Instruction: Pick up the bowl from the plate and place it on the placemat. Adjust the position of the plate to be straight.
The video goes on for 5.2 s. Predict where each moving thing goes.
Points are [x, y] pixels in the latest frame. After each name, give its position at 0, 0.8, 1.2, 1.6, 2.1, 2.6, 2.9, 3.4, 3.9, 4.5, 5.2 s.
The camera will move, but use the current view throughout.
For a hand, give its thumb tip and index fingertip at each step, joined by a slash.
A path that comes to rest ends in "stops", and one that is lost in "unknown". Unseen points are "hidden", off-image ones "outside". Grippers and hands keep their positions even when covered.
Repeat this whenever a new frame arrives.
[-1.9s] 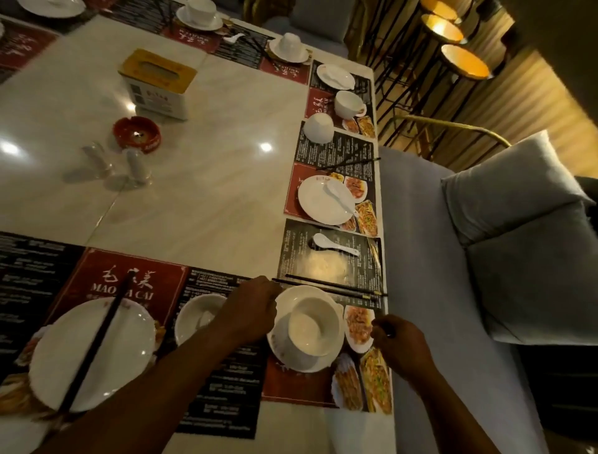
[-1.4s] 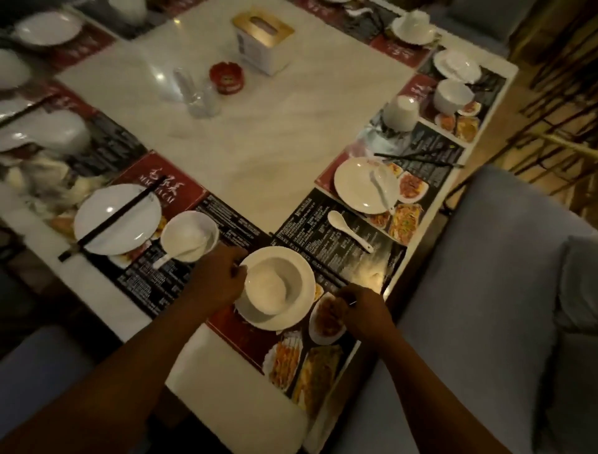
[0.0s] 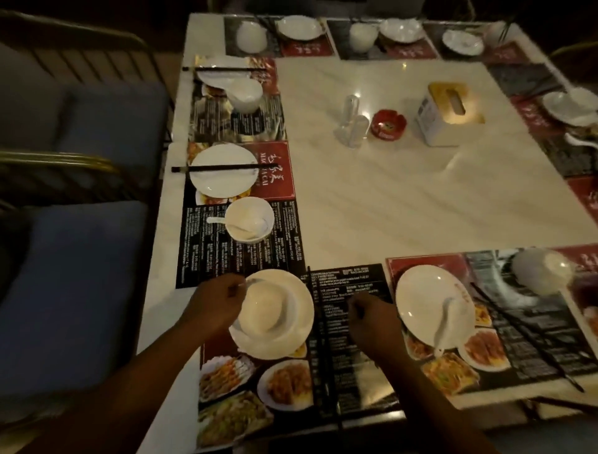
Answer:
small white bowl: [265, 309] [265, 309] [270, 310] [315, 278] [352, 264] stops
white plate with red lettering: [270, 314] [270, 314] [270, 314] [272, 315] [270, 315] [271, 314] [270, 314] [266, 331] [262, 368] stops
white ceramic spoon: hidden [375, 319] [375, 331] stops
left hand: [243, 285]/[247, 279] [239, 309]/[239, 289] [248, 306]/[248, 289] [260, 280]/[262, 271] [252, 294]/[251, 284] [230, 319]/[230, 328] [240, 329]/[236, 317] [226, 338]/[229, 312] [221, 357]/[227, 344] stops
right hand: [355, 311]/[351, 312] [369, 337]/[374, 335] [293, 306]/[299, 302] [341, 273]/[341, 275] [377, 257]/[377, 261] [370, 245]/[374, 239] [300, 290]/[292, 274] [300, 316]/[297, 300] [303, 359]/[306, 348] [302, 362]/[301, 344] [306, 360]/[303, 350]

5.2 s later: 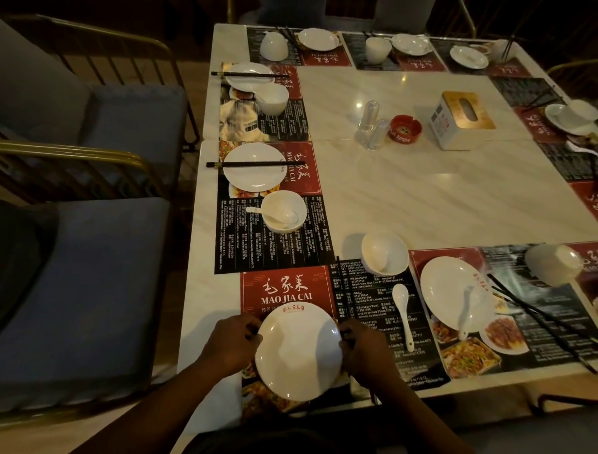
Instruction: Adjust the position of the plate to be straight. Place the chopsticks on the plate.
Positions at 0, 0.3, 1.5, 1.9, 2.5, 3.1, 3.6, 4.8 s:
black chopstick with gold end: [346, 312] [346, 312] [342, 334] [307, 338] [296, 344] stops
black chopstick with gold end: [356, 315] [356, 315] [356, 315] [356, 315] [365, 344] [325, 338] [305, 344] [301, 346]
left hand: [262, 334]/[263, 326] [263, 333]/[265, 326] [295, 300]/[298, 300] [302, 307]/[299, 303] [294, 315]/[292, 309] [291, 319]/[291, 315] [273, 308]/[272, 304] [275, 309]/[269, 301]
right hand: [342, 340]/[338, 331] [342, 342]/[338, 330] [341, 347]/[344, 353] [313, 368]/[315, 364] [358, 351]/[362, 348] [325, 356]/[326, 351] [308, 366]/[310, 359] [296, 362]/[305, 353]

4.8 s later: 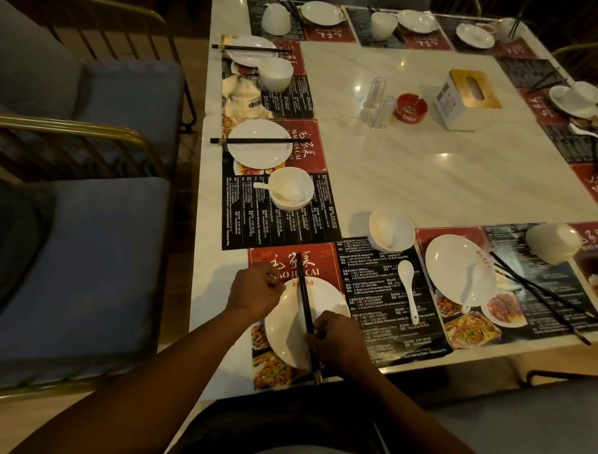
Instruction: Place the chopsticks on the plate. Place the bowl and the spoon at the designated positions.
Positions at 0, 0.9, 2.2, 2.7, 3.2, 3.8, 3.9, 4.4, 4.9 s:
small white bowl: [391, 230] [391, 230] [391, 230] [391, 230] [380, 260] [386, 283] stops
left hand: [285, 283]/[278, 276] [285, 292]/[282, 282] [281, 282]/[281, 276] [338, 245]/[337, 232] [353, 260]/[354, 252] [357, 280]/[367, 266] [359, 278]/[371, 263] [350, 278]/[364, 261] [362, 280]/[363, 262]
right hand: [305, 333]/[314, 325] [344, 308]/[346, 301] [368, 295]/[362, 292] [408, 229]/[408, 222] [400, 252]/[391, 242] [399, 276]/[393, 265] [399, 275]/[393, 263] [417, 273]/[418, 277] [414, 304]/[413, 302]

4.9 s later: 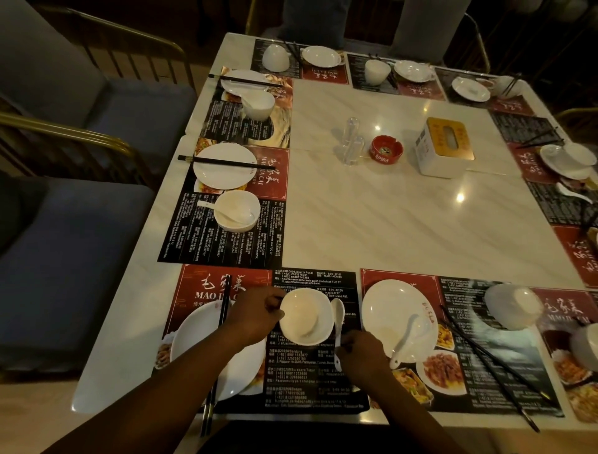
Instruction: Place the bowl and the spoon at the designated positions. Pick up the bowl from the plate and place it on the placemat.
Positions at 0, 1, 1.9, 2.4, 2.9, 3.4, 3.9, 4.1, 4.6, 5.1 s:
white ceramic spoon: [338, 330] [309, 330] stops
small white bowl: [513, 306] [513, 306] [513, 306] [513, 306] [513, 306] [514, 304] [519, 297] [534, 289] [521, 285] [517, 284]
left hand: [281, 313]/[288, 294] [275, 307]/[280, 293] [279, 317]/[286, 298] [278, 313]/[281, 294] [334, 279]/[342, 268] [436, 284]/[442, 276] [497, 304]/[500, 272] [523, 282]/[520, 262] [508, 275]/[494, 270] [505, 286]/[498, 272]
right hand: [338, 348]/[339, 346] [314, 344]/[324, 344] [330, 328]/[329, 318] [330, 326]/[331, 317] [412, 308]/[412, 305] [513, 298]/[517, 285] [523, 300]/[524, 271] [546, 276]/[535, 273] [544, 285]/[540, 271] [535, 287]/[525, 274]

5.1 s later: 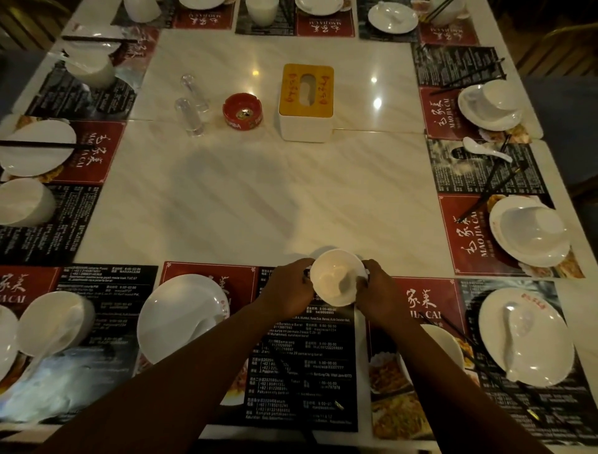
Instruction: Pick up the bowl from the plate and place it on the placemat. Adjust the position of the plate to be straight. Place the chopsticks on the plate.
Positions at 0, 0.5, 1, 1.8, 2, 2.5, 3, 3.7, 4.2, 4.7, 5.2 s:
white ceramic spoon: [203, 330] [203, 330] [180, 351] [329, 300] [339, 294] stops
white plate with red lettering: [183, 321] [183, 321] [183, 321] [183, 321] [183, 321] [183, 321] [184, 321] [194, 342] [199, 357] stops
left hand: [312, 281]/[318, 262] [214, 270]/[221, 257] [155, 312]/[164, 298] [193, 296]/[203, 284] [220, 292]/[226, 287] [219, 283]/[225, 271] [182, 286]/[192, 266] [154, 321]/[168, 306] [158, 336]/[168, 319] [161, 337]/[170, 322] [157, 336]/[165, 320]
right hand: [359, 279]/[359, 263] [298, 285]/[294, 283] [159, 340]/[196, 329] [321, 295]/[332, 299] [333, 297]/[343, 305] [338, 282]/[355, 301] [222, 337]/[222, 352] [226, 336]/[229, 330] [235, 346]/[234, 332] [239, 343]/[241, 331] [259, 342]/[255, 336]

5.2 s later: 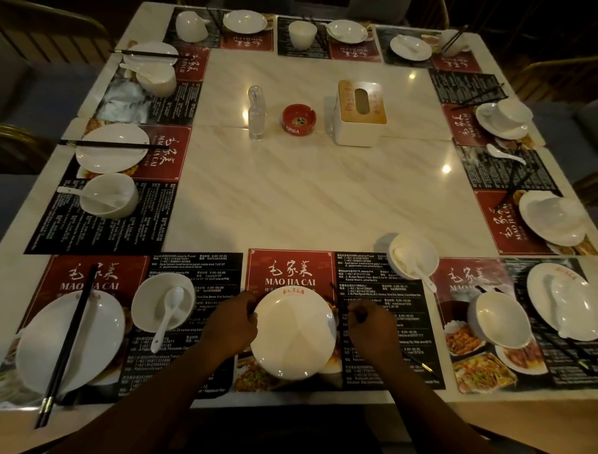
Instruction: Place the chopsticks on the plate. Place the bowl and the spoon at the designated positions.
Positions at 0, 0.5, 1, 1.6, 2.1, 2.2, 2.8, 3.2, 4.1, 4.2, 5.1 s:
black chopstick with gold end: [364, 339] [370, 342] [306, 330] [288, 332] stops
black chopstick with gold end: [387, 340] [387, 340] [387, 340] [374, 343] [300, 332] [298, 333] [292, 332] stops
left hand: [256, 313]/[260, 300] [303, 311]/[304, 302] [300, 295]/[303, 294] [296, 299]/[289, 294] [290, 302]/[285, 292] [288, 307]/[284, 292] [282, 314]/[282, 297] [277, 302]/[276, 288] [261, 304]/[264, 296] [260, 305]/[264, 296] [269, 276]/[271, 270]
right hand: [351, 314]/[347, 309] [376, 340]/[377, 327] [320, 332]/[318, 325] [365, 336]/[365, 335] [303, 331]/[302, 326] [300, 330]/[301, 325] [278, 335]/[293, 331] [282, 334]/[294, 330] [327, 322]/[331, 318] [331, 326]/[334, 319] [388, 272]/[386, 272]

